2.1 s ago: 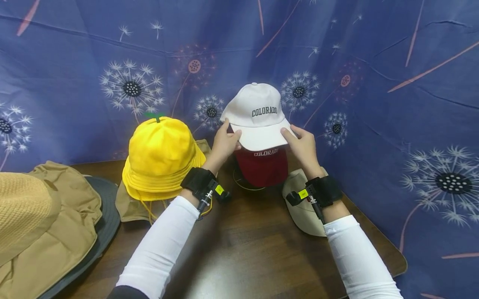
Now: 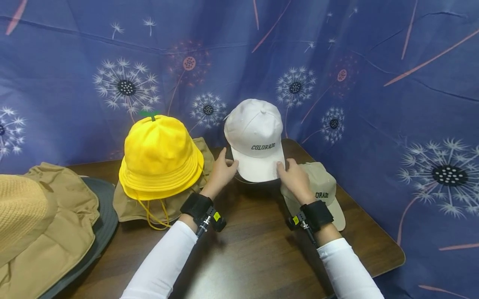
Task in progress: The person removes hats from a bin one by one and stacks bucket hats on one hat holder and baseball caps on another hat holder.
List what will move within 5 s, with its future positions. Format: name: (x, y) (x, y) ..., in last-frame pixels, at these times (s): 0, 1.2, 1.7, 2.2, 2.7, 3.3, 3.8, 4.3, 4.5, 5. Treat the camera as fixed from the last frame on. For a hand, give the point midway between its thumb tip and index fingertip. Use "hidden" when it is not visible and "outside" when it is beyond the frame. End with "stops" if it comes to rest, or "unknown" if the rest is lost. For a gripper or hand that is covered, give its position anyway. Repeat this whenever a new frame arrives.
beige Colorado baseball cap: (318, 189) (312, 194) (314, 195) (315, 196) (324, 189) (321, 163) (318, 153) (308, 155) (307, 155) (301, 164)
left hand: (235, 153) (292, 189) (289, 189) (298, 192) (303, 186) (293, 151) (287, 144) (264, 152) (262, 153) (266, 149)
right hand: (289, 162) (337, 185) (338, 185) (343, 182) (354, 172) (356, 163) (350, 165) (343, 165) (345, 166) (339, 161)

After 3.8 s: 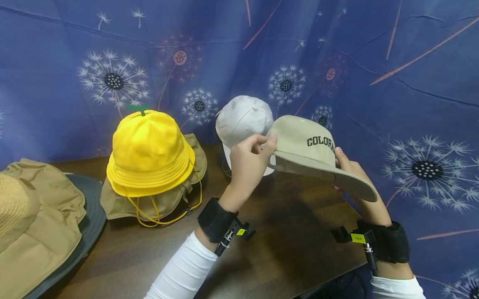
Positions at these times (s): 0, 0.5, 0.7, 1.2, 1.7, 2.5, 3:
beige Colorado baseball cap: (308, 149) (299, 151) (298, 151) (292, 160) (283, 163) (285, 158) (290, 166)
left hand: (279, 140) (257, 148) (255, 149) (259, 146) (255, 144) (256, 159) (264, 177)
right hand: (339, 161) (332, 161) (334, 162) (329, 157) (324, 153) (323, 152) (324, 157)

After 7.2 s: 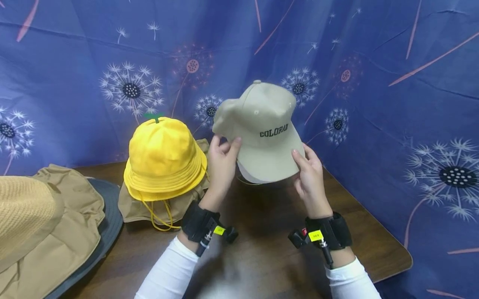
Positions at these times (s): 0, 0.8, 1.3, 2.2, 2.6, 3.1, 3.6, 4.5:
beige Colorado baseball cap: (262, 129) (261, 126) (261, 133) (264, 136) (261, 137) stops
left hand: (238, 130) (239, 128) (242, 139) (248, 106) (248, 104) (248, 104) (243, 102) (186, 171)
right hand: (303, 143) (298, 136) (293, 149) (297, 129) (278, 101) (274, 103) (282, 100) (216, 156)

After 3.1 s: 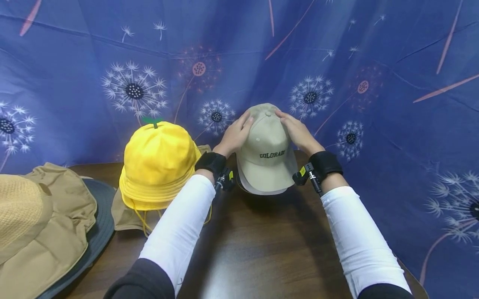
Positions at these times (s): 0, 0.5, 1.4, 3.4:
tan sun hat with woven crown: (25, 222) (25, 222) (25, 222) outside
left hand: (255, 112) (249, 110) (182, 185) outside
right hand: (283, 112) (292, 110) (215, 170) (78, 210)

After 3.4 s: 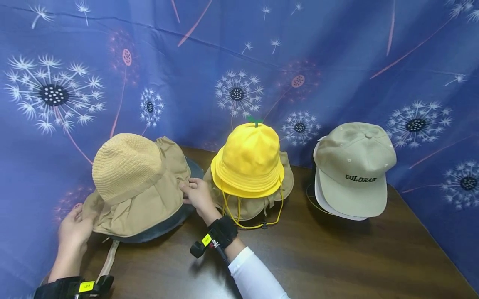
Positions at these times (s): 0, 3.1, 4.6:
tan sun hat with woven crown: (135, 183) (153, 150) (244, 141)
left hand: (87, 207) (87, 163) unknown
right hand: (186, 183) (232, 151) (300, 155)

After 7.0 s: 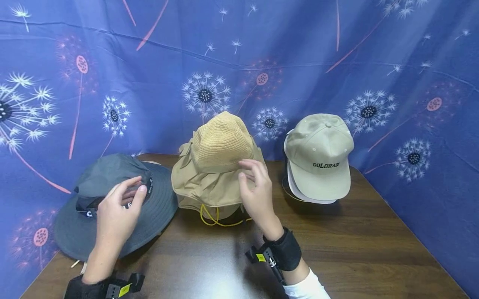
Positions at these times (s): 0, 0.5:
left hand: (143, 182) (58, 231)
right hand: (243, 170) (172, 207)

